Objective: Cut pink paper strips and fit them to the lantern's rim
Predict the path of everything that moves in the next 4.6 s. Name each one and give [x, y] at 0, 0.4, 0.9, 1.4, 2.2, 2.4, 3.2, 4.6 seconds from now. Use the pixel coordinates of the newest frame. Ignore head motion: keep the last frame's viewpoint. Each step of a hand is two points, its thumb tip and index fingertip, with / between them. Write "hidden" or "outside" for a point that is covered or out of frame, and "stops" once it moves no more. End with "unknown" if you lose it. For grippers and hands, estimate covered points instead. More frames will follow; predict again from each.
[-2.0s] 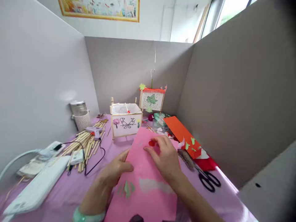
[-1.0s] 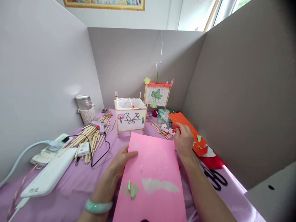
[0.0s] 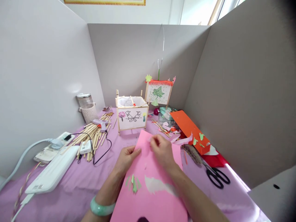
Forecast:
large pink paper sheet: [150, 184] [153, 174] [170, 147] [152, 126] [155, 160] [150, 164] [149, 159] [149, 157]
left hand: [143, 149]/[144, 152] [139, 145]/[139, 142] [135, 128]/[131, 120] [133, 132]/[132, 128] [127, 163]/[135, 164] [126, 176]/[136, 178] [133, 182]/[136, 185] [134, 172]/[129, 161]
right hand: [155, 138]/[152, 141] [183, 129]/[179, 132] [200, 128]/[197, 126] [146, 161]/[141, 148] [178, 158]/[174, 158] [184, 182]/[169, 175] [169, 187]/[168, 187] [164, 173]/[172, 176]

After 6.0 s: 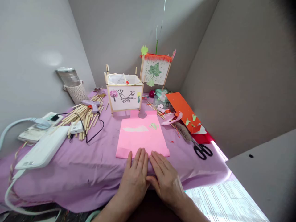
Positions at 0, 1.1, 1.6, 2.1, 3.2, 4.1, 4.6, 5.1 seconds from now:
black-handled scissors: [198, 146] [198, 146] [198, 146] [198, 146] [197, 146] [190, 167] [180, 166] [176, 164]
left hand: [151, 173]/[149, 155] [144, 171]/[136, 155] [130, 168]/[124, 158] [138, 168]/[139, 155] [132, 156]/[136, 148] [145, 155]/[148, 156] [147, 154]/[147, 156] [156, 151]/[153, 151]
right hand: [148, 176]/[149, 157] [150, 170]/[152, 155] [149, 170]/[151, 154] [141, 171]/[141, 154] [199, 149]/[200, 147] [198, 173]/[190, 161] [189, 174]/[177, 161] [184, 169]/[172, 160]

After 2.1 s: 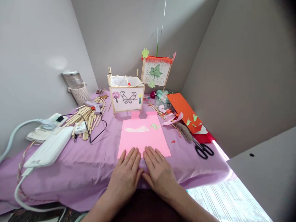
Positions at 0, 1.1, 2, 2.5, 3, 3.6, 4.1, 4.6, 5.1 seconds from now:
black-handled scissors: [199, 146] [199, 146] [192, 166] [183, 165] [178, 163] [177, 163] [177, 165] [178, 168] [176, 169]
left hand: [140, 167]/[141, 154] [135, 155]/[139, 147] [147, 154]/[150, 155] [149, 153]/[149, 155] [158, 151]/[155, 150] [158, 151]/[154, 151] stops
right hand: [143, 169]/[144, 154] [200, 149]/[202, 147] [199, 172]/[191, 160] [190, 173]/[179, 160] [185, 168]/[173, 159] [186, 168]/[172, 161] [186, 172]/[174, 163] [189, 177]/[176, 168] [186, 178]/[174, 168]

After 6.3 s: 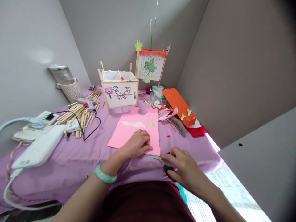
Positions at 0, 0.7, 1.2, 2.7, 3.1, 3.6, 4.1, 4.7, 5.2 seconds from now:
black-handled scissors: [163, 161] [160, 162] [159, 162] [164, 152] [161, 152] [158, 153] [155, 156] [152, 155] [148, 158]
left hand: [152, 148]/[147, 147] [152, 148]/[147, 147] [153, 147]/[148, 146] [153, 142]/[157, 135] [153, 141]/[157, 134] [153, 141]/[156, 132] [145, 132]/[149, 124] [142, 142]/[143, 128] [143, 142]/[143, 128]
right hand: [170, 168]/[161, 159] [169, 172]/[160, 161] [169, 172]/[163, 166] [173, 157]/[169, 153] [171, 158]/[166, 153] [167, 160]/[162, 155] [165, 161]/[161, 156] [161, 161]/[158, 158] [158, 163]/[154, 160]

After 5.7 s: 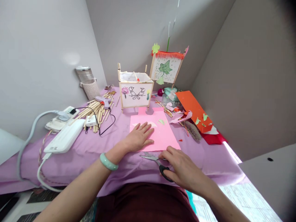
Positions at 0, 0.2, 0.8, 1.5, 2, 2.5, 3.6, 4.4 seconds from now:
pink paper strip: hidden hidden hidden hidden [154, 150] [154, 150] [151, 148] [153, 97]
black-handled scissors: [157, 161] [154, 158] [152, 159] [147, 161] [146, 160] [154, 163] [175, 131] [175, 131]
left hand: [154, 142]/[154, 130] [154, 143]/[154, 130] [153, 142]/[154, 130] [153, 141]/[154, 129] [147, 142]/[148, 128] [147, 141]/[148, 128] [136, 144]/[137, 143] [138, 93]/[135, 97]
right hand: [166, 168]/[162, 162] [162, 166]/[158, 158] [159, 166]/[155, 160] [153, 167]/[150, 161] [153, 167]/[150, 161] [162, 169]/[154, 163] [166, 145]/[164, 140] [170, 98]/[173, 102]

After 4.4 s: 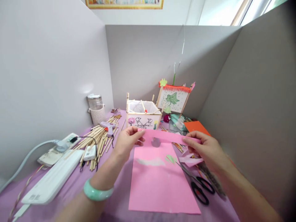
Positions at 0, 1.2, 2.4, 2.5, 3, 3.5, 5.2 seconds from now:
pink paper strip: [164, 136] [152, 114] [148, 114] [148, 114] [147, 114] [151, 120] [166, 173]
black-handled scissors: [197, 182] [197, 182] [197, 182] [197, 182] [197, 182] [197, 182] [202, 194]
left hand: [146, 131]/[142, 134] [134, 114]/[135, 120] [134, 115]/[134, 121] [134, 115]/[134, 121] [134, 115]/[134, 121] [138, 123]/[134, 120] [168, 165]/[164, 168]
right hand: [184, 138]/[186, 141] [167, 114]/[167, 117] [164, 116]/[164, 116] [164, 114]/[164, 116] [164, 113]/[164, 115] [167, 120]/[169, 124] [209, 209]/[198, 184]

